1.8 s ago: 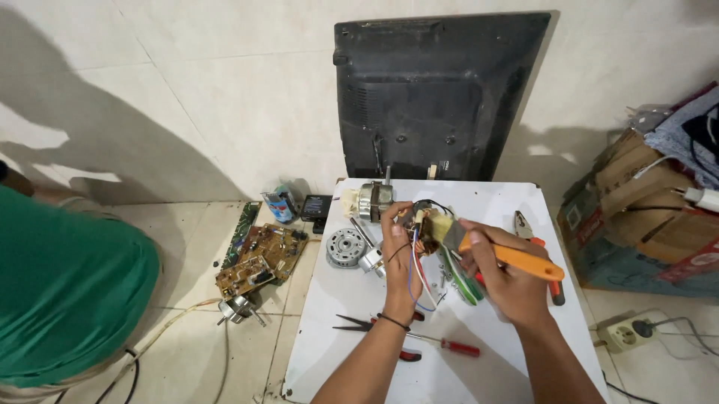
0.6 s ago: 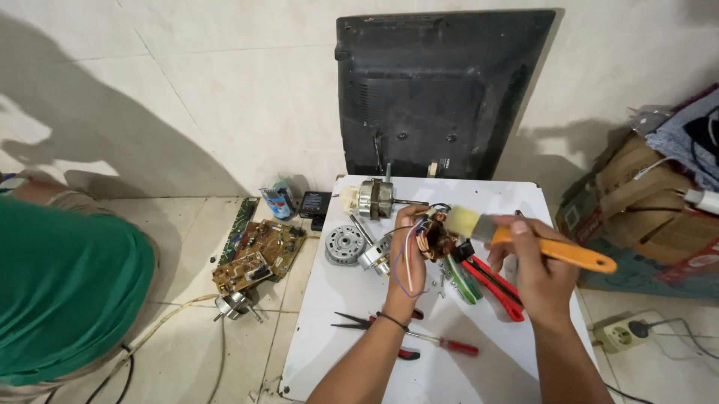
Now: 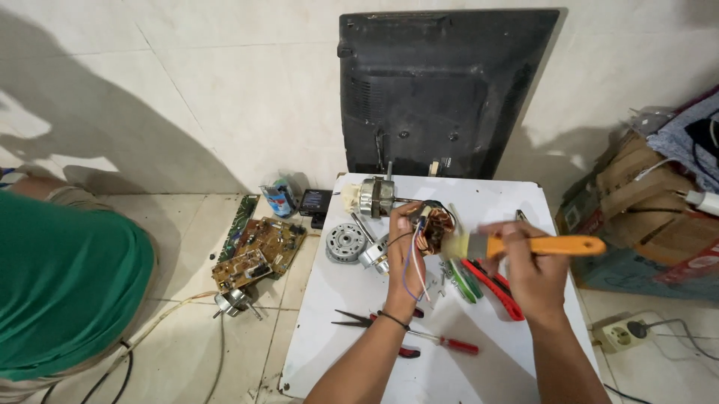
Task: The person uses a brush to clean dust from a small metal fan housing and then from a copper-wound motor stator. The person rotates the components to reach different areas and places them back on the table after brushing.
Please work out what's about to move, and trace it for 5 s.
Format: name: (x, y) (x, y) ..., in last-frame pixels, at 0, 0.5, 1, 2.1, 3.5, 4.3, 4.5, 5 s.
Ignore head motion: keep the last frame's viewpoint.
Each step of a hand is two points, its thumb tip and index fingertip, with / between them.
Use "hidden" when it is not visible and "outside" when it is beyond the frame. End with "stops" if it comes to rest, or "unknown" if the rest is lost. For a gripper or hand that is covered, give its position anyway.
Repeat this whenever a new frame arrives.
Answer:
orange-handled paintbrush: (519, 245) (512, 191) (487, 185) (541, 145) (528, 163) (538, 158) (555, 149) (556, 145)
copper-wound motor stator with wires: (434, 229) (424, 234) (409, 233) (430, 149) (434, 138) (430, 143) (426, 140) (416, 143)
left hand: (397, 219)/(422, 207) (408, 237)/(397, 219) (379, 233)/(390, 217) (427, 144)/(429, 130) (405, 130)/(421, 115) (403, 125)/(427, 122) (386, 117)/(403, 102) (376, 123)/(417, 125)
right hand: (507, 227)/(482, 229) (500, 178)/(476, 185) (470, 182)/(449, 191) (525, 126)/(505, 113) (501, 151)/(478, 158) (515, 147)/(497, 140) (541, 131)/(514, 140) (545, 124)/(515, 131)

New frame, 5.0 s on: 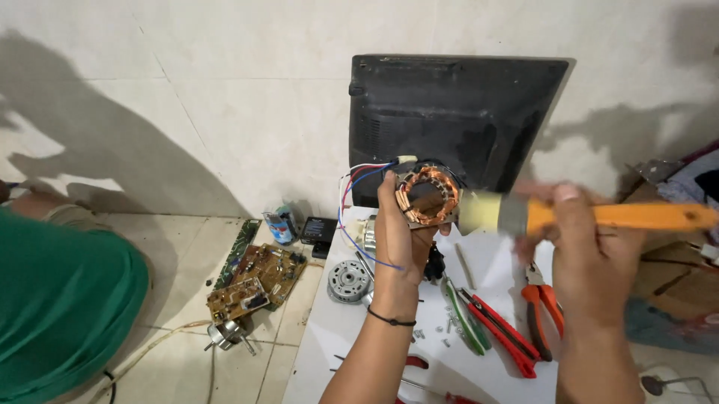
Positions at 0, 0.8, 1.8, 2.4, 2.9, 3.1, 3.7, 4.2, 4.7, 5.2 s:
orange-handled paintbrush: (579, 215) (563, 225) (578, 211) (572, 224) (580, 233) (590, 217) (582, 231) (584, 226) (553, 204) (520, 227)
copper-wound motor stator with wires: (428, 196) (439, 210) (446, 219) (446, 230) (446, 233) (451, 231) (453, 234) (451, 235) (451, 232) (463, 238)
left hand: (387, 174)/(430, 178) (409, 184)/(438, 182) (428, 193)/(453, 191) (438, 212)/(463, 209) (441, 218)/(457, 199) (439, 219)/(457, 201) (438, 222)/(457, 201) (437, 224)/(457, 203) (430, 216)/(449, 198) (440, 210)/(463, 204)
right hand: (567, 193)/(534, 196) (548, 209)/(526, 206) (586, 187)/(550, 178) (552, 205)/(523, 205) (573, 219)/(545, 214) (575, 195)/(545, 195) (576, 222)/(569, 216) (582, 205)/(543, 206) (526, 199)/(513, 167) (475, 241)/(503, 220)

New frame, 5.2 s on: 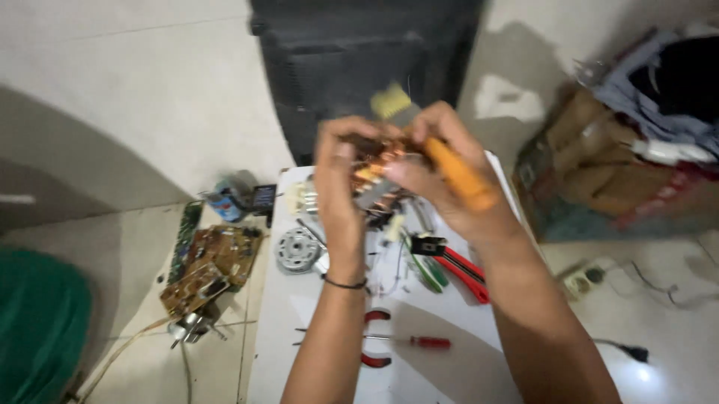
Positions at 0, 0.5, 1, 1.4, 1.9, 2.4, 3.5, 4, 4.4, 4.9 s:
orange-handled paintbrush: (436, 149) (446, 187) (454, 212) (526, 150) (513, 148) (513, 153) (510, 158) (503, 162) (501, 155) (530, 139)
copper-wound motor stator with wires: (380, 174) (385, 182) (318, 197) (364, 174) (372, 167) (378, 168) stops
left hand: (347, 148)/(373, 136) (340, 169)/(355, 166) (339, 167)/(350, 160) (324, 157)/(369, 139) (332, 150)/(378, 138) (347, 147)/(388, 142) (351, 145)/(389, 147) (354, 145)/(396, 146) (351, 144)/(393, 147) (345, 140)/(391, 142)
right hand: (393, 175)/(419, 146) (395, 217)/(432, 161) (432, 206)/(426, 156) (486, 123)/(487, 130) (476, 125)/(480, 131) (479, 138)/(479, 140) (483, 143)/(465, 144) (472, 156)/(457, 151) (464, 143)/(454, 145) (517, 108)/(488, 121)

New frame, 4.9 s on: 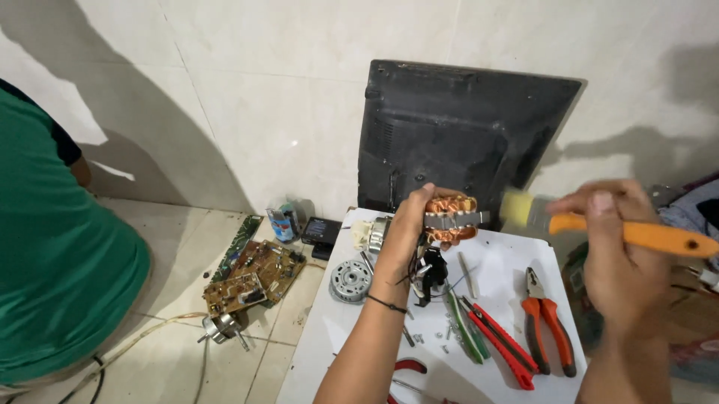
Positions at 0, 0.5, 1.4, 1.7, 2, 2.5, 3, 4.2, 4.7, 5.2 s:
orange-handled paintbrush: (601, 227) (542, 237) (605, 272) (594, 234) (560, 245) (601, 239) (597, 230) (577, 249) (576, 255) (564, 259)
copper-wound motor stator with wires: (452, 219) (476, 230) (452, 223) (452, 222) (453, 223) (462, 228) (467, 245) (465, 258) (458, 250) (456, 247)
left hand: (428, 187)/(464, 199) (449, 185)/(492, 194) (420, 191)/(463, 200) (420, 195)/(459, 198) (425, 196)/(464, 201) (439, 202)/(464, 203) (453, 212)/(469, 220) (451, 211)/(481, 203) (436, 202)/(467, 199) (435, 202)/(464, 197)
right hand: (593, 198)/(563, 202) (484, 264)/(490, 205) (641, 232)/(559, 251) (583, 203)/(563, 204) (538, 222)/(506, 220) (580, 214)/(542, 211) (572, 202)/(550, 199) (585, 226)/(544, 225) (552, 230)/(522, 256) (538, 233)/(513, 267)

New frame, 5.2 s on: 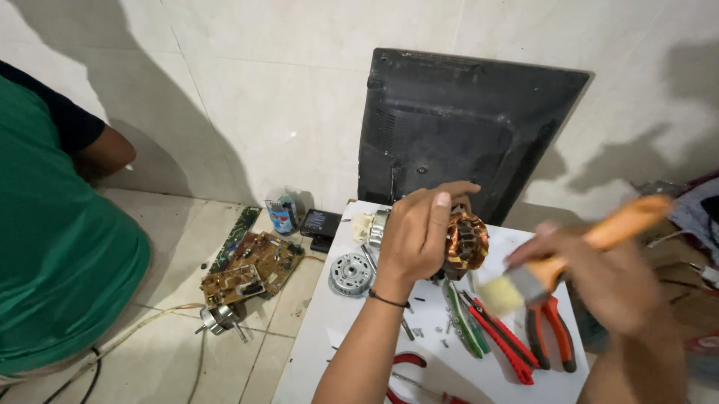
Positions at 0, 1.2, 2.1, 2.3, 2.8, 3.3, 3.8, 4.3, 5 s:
orange-handled paintbrush: (573, 256) (554, 249) (605, 239) (628, 241) (583, 218) (614, 223) hidden (645, 264) (559, 228)
copper-wound motor stator with wires: (464, 242) (466, 250) (479, 258) (481, 256) (467, 236) (460, 224) (470, 232) (458, 238) (456, 242)
left hand: (445, 195)/(473, 190) (457, 196)/(485, 193) (484, 240)/(495, 186) (484, 236)/(492, 190) (431, 200)/(456, 171) (416, 196)/(436, 164) (441, 188)/(462, 168) (432, 183)/(461, 181) (427, 185)/(457, 184)
right hand: (547, 230)/(520, 263) (548, 226)/(520, 232) (561, 216)/(535, 224) (600, 223)/(578, 221) (627, 201)/(587, 189) (617, 205)/(583, 196) (577, 225)/(535, 220) (572, 234)/(532, 234) (558, 202)/(539, 216)

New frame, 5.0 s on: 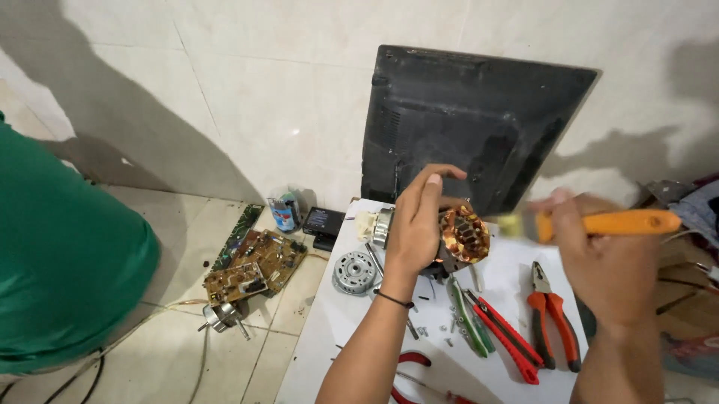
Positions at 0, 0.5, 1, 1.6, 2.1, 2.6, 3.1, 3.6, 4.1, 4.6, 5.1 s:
orange-handled paintbrush: (579, 224) (568, 248) (521, 301) outside stops
copper-wound motor stator with wires: (462, 238) (457, 232) (448, 233) (503, 334) (544, 310) (503, 280) (504, 289) (506, 290) (518, 290) (510, 301) (507, 300)
metal fan housing with shaft: (380, 283) (380, 283) (380, 283) (380, 283) (397, 287) (397, 286) (416, 256) (417, 258) (431, 261) (426, 261) (426, 254)
left hand: (433, 181)/(463, 180) (425, 181)/(454, 176) (409, 180)/(444, 174) (450, 281)/(494, 275) (416, 287)/(385, 267) (393, 289)/(387, 278) (389, 230)/(408, 240) (402, 246)/(401, 237) (444, 274)/(417, 238) (444, 282)/(413, 239) (439, 271)/(410, 232)
right hand: (565, 198)/(545, 212) (557, 221)/(534, 242) (499, 274)/(511, 308) (545, 319)/(514, 297) (598, 310)/(549, 284) (539, 274)/(515, 254) (545, 283)/(509, 259) (548, 285)/(512, 261) (537, 306)/(538, 266) (499, 319)/(520, 286) (495, 321)/(513, 286)

